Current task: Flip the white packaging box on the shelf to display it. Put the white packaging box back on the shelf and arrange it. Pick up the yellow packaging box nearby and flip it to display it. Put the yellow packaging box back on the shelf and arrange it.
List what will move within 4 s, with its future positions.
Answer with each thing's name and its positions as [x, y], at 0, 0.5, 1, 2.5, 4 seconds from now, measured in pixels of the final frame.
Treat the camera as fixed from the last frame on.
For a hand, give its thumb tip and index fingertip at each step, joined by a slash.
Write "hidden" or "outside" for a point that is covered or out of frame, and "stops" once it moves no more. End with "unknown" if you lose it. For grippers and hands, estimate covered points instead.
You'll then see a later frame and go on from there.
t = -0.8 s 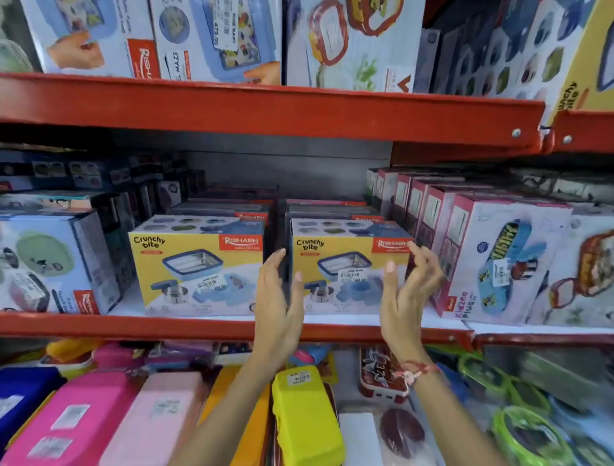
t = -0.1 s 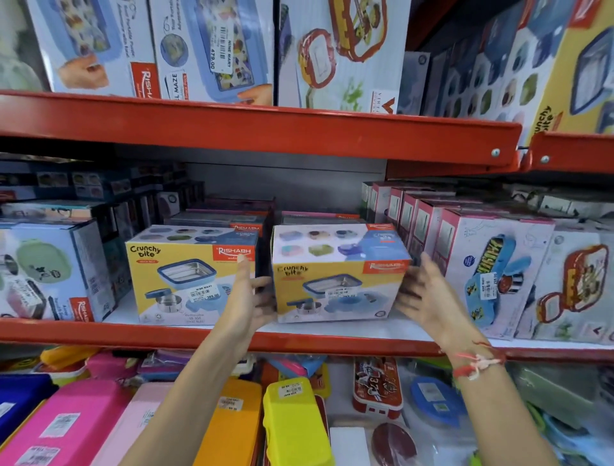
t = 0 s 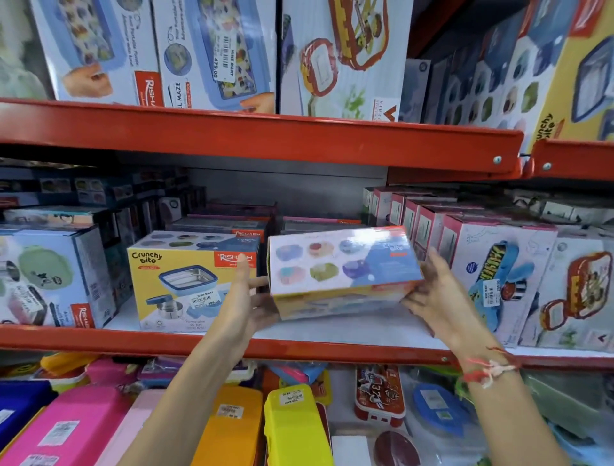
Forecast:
Crunchy Bite lunchbox carton: [343, 272] [350, 277] [339, 286] [256, 279] [256, 279]
Crunchy Bite lunchbox carton: [189, 282] [189, 282] [189, 282] [150, 255] [169, 278]
left hand: [250, 255]/[278, 278] [281, 286]/[289, 254] [284, 303]/[284, 259] [76, 227]/[103, 242] [61, 279]/[130, 265]
right hand: [424, 252]/[403, 263] [401, 272]/[400, 242] [376, 302]/[397, 262] [242, 223]/[218, 237] [224, 279]/[258, 264]

